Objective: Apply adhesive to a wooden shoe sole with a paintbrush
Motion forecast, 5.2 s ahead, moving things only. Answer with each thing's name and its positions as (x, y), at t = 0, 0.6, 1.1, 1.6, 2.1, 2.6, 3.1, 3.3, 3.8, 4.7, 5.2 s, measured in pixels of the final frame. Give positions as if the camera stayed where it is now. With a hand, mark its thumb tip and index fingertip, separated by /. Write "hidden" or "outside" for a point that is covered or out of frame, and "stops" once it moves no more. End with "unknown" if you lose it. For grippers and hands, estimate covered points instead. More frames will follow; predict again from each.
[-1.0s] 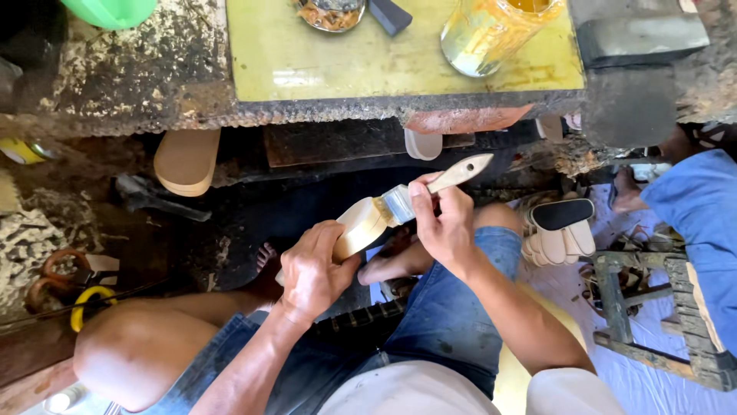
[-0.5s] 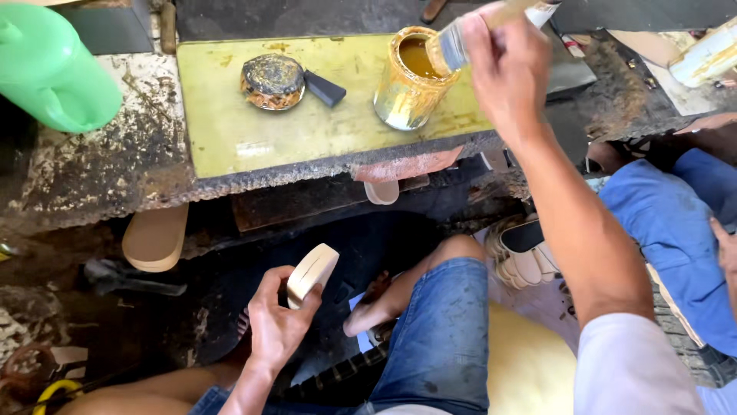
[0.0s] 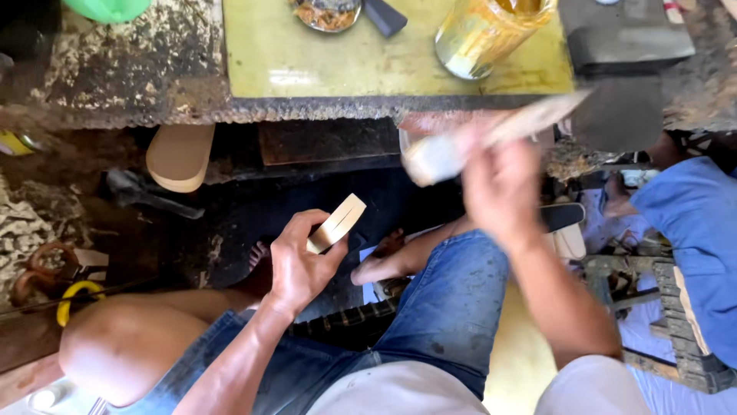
wooden-handled paintbrush: (489, 134) (396, 203) outside (448, 186) (379, 255) (552, 42) outside (510, 37) (432, 189) (406, 202) (390, 225)
light wooden shoe sole: (336, 224) (346, 231) (342, 232) (348, 232) (351, 231) (333, 247) (341, 224) (349, 215) (369, 218) (348, 226) (331, 249)
left hand: (342, 233)/(327, 219) (346, 247)/(333, 229) (340, 246)/(325, 229) (334, 269)/(316, 266) (334, 267)/(317, 264) (320, 262)/(311, 241) (319, 267)/(299, 260) (321, 269)/(303, 266) (339, 284)/(321, 288) (330, 268)/(315, 271) (332, 267)/(297, 252)
right hand: (481, 125)/(479, 135) (382, 202)/(386, 206) outside (436, 179)/(433, 178) (366, 249)/(375, 253) (521, 42)/(513, 44) outside outside/(601, 36) (417, 192)/(413, 194) (390, 197)/(389, 202) (366, 233)/(377, 243)

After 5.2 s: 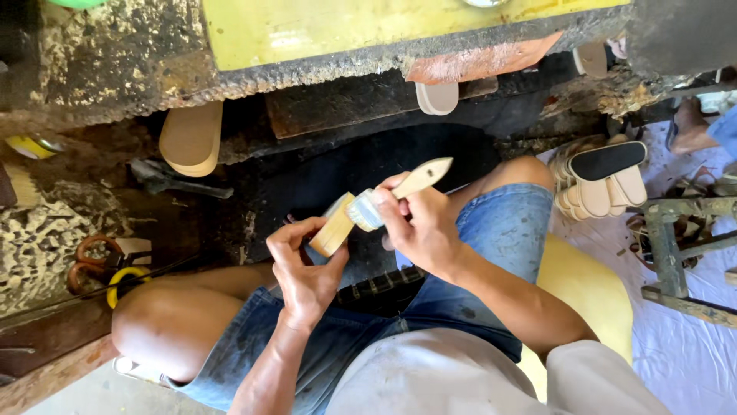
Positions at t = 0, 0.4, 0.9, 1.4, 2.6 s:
wooden-handled paintbrush: (397, 191) (427, 152) (463, 141) (473, 164) (414, 214)
light wooden shoe sole: (334, 225) (342, 222) (345, 214) (272, 135) (286, 115)
left hand: (347, 238)/(308, 227) (343, 239)/(310, 227) (289, 253)/(247, 240) (256, 171)/(254, 171) (462, 90)/(434, 75)
right hand: (372, 203)/(385, 213) (400, 155)/(405, 161) (451, 145)/(447, 144) (467, 160)/(469, 182) (413, 216)/(419, 221)

